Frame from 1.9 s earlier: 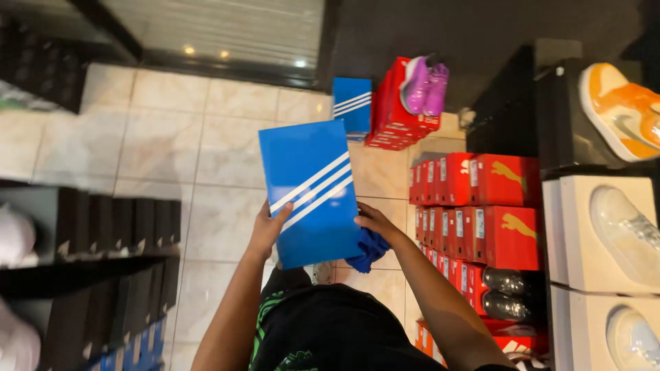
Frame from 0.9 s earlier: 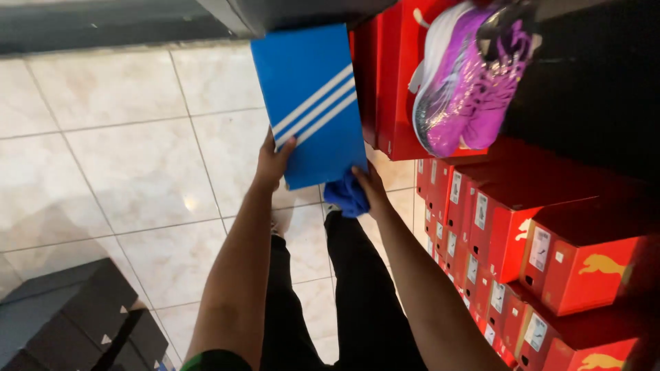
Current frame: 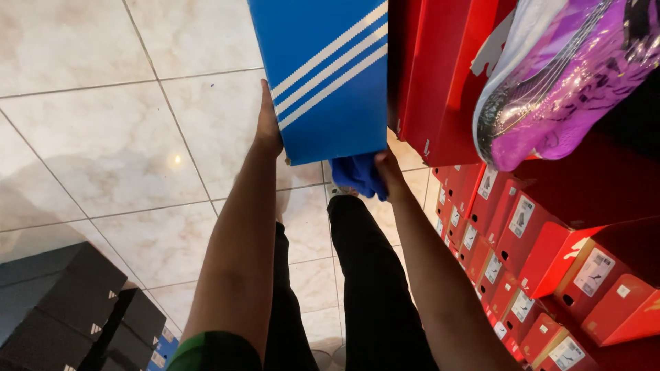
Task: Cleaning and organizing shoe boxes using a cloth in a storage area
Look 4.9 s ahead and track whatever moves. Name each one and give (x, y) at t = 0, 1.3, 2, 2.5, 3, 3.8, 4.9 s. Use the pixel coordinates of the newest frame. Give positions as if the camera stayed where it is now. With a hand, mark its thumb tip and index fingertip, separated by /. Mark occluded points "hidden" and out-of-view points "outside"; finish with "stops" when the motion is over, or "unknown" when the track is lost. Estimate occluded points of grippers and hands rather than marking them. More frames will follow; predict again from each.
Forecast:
blue shoe box with white stripes: (328, 67) (335, 61) (311, 0) (311, 0) (311, 0) hidden hidden
blue cloth: (359, 174) (362, 164) outside outside outside outside outside
left hand: (262, 69)/(289, 71) (261, 76)/(268, 66) outside outside outside outside outside
right hand: (378, 148)/(367, 133) (355, 149)/(353, 145) outside outside outside outside outside

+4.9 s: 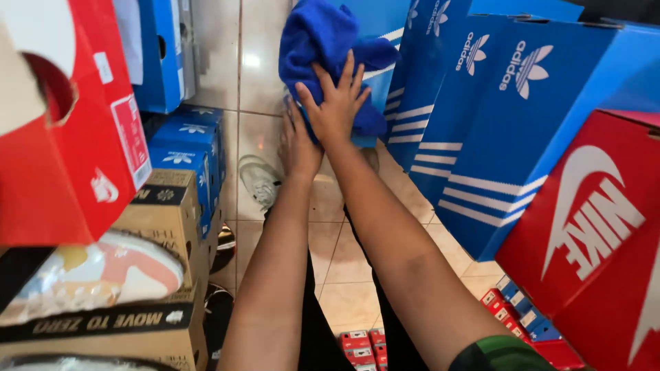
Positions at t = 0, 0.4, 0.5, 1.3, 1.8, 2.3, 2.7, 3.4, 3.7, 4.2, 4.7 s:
blue cloth: (325, 54) (369, 7) (367, 7) (335, 8) (292, 69) (319, 32) (304, 87) (298, 135) (325, 137) (337, 159) (338, 156)
left hand: (318, 133)/(288, 103) (320, 132)/(287, 105) (320, 133)/(286, 106) (317, 134)/(285, 108) (292, 75)/(271, 52) outside (283, 67)/(287, 67) (280, 133)/(279, 132) (297, 151)/(301, 148) (321, 121)/(308, 82) (315, 119)/(299, 79)
right hand: (296, 88)/(315, 68) outside unknown

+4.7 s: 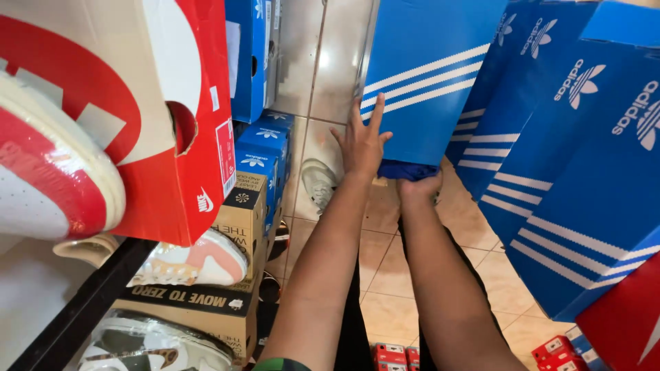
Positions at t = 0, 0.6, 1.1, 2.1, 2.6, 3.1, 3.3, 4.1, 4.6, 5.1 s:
blue shoe box with white stripes: (423, 78) (423, 78) (423, 78) (423, 78) (422, 87) (409, 97) (385, 94) (373, 96) (383, 97) (431, 95)
blue cloth: (406, 170) (447, 144) (487, 39) (467, 6) (471, 86) (391, 131) (354, 79) (358, 54) (404, 170) (424, 207)
left hand: (390, 133)/(380, 94) (388, 138)/(380, 101) (393, 138)/(387, 101) (385, 145)/(382, 108) (385, 144)/(381, 105) (362, 146)/(349, 100) (317, 142)/(311, 110) (306, 141)/(302, 110) (320, 148)/(311, 114) (450, 123)/(421, 84)
right hand: (440, 158)/(432, 144) (456, 128)/(480, 127) (510, 1)/(492, 13) outside (466, 83)/(479, 78) (396, 109)/(417, 81) (331, 122)/(350, 85) (348, 67)/(368, 40) (420, 177)/(414, 185) (421, 177)/(441, 154)

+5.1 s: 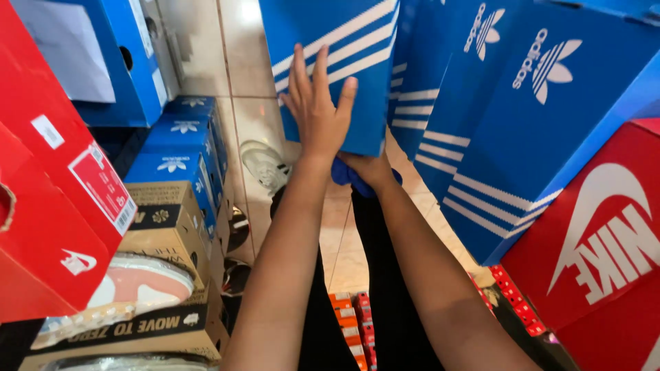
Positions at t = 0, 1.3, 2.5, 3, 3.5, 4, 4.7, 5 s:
blue shoe box with white stripes: (335, 62) (333, 65) outside outside outside outside (595, 311) (577, 287)
blue cloth: (356, 177) (354, 179) outside outside outside outside (573, 348) (567, 327)
left hand: (359, 89)/(321, 51) (288, 104)/(257, 47) unknown
right hand: (346, 147)/(363, 119) (372, 142)/(365, 125) outside outside outside outside (588, 351)/(567, 333) (579, 326)/(562, 313)

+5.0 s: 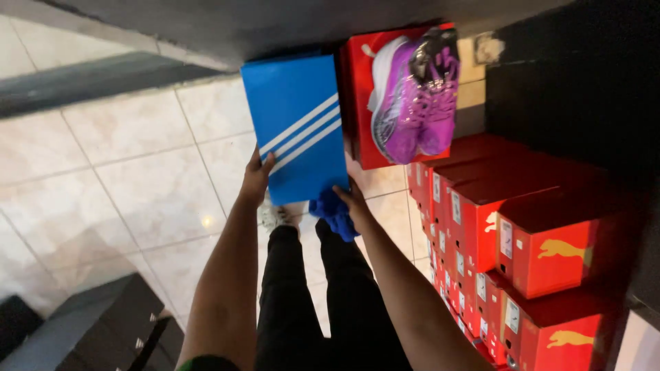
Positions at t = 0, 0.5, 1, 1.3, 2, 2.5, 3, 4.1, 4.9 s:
blue shoe box with white stripes: (298, 130) (296, 123) (308, 114) (301, 105) (301, 105) (301, 105) hidden hidden hidden
blue cloth: (333, 212) (328, 199) (335, 195) (343, 231) outside outside outside outside outside
left hand: (273, 151)/(264, 136) (255, 146)/(268, 152) (262, 145)/(270, 151) (265, 178)/(265, 172) outside outside outside outside outside
right hand: (330, 183)/(341, 167) (348, 163)/(331, 163) (362, 162)/(340, 158) (357, 201)/(348, 199) outside outside outside outside outside

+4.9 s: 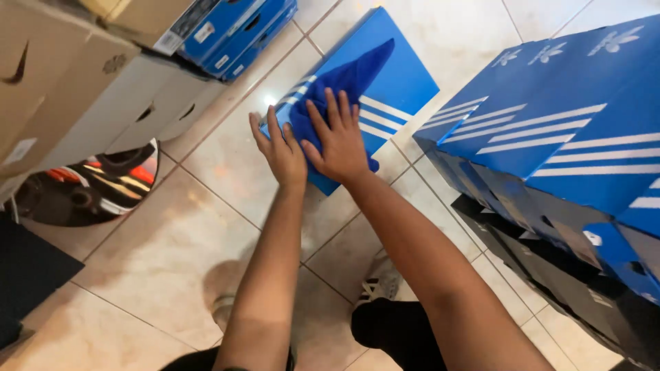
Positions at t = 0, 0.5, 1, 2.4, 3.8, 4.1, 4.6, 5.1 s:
blue cloth: (335, 98) (338, 51) (367, 35) (339, 128) (369, 155) (322, 193) (325, 118) (276, 153)
left hand: (285, 128)/(269, 105) (289, 123)/(272, 107) (290, 121)/(268, 104) (295, 121)/(283, 105) (290, 123)/(281, 107) (288, 120)/(278, 103) (324, 143)/(303, 103) (286, 150)/(272, 139)
right hand: (300, 142)/(303, 103) (304, 75)/(318, 62) (347, 42)/(358, 19) (349, 162)/(347, 135) (404, 142)/(393, 138) (348, 177)/(329, 183) (343, 125)/(323, 117) (359, 114)/(382, 72)

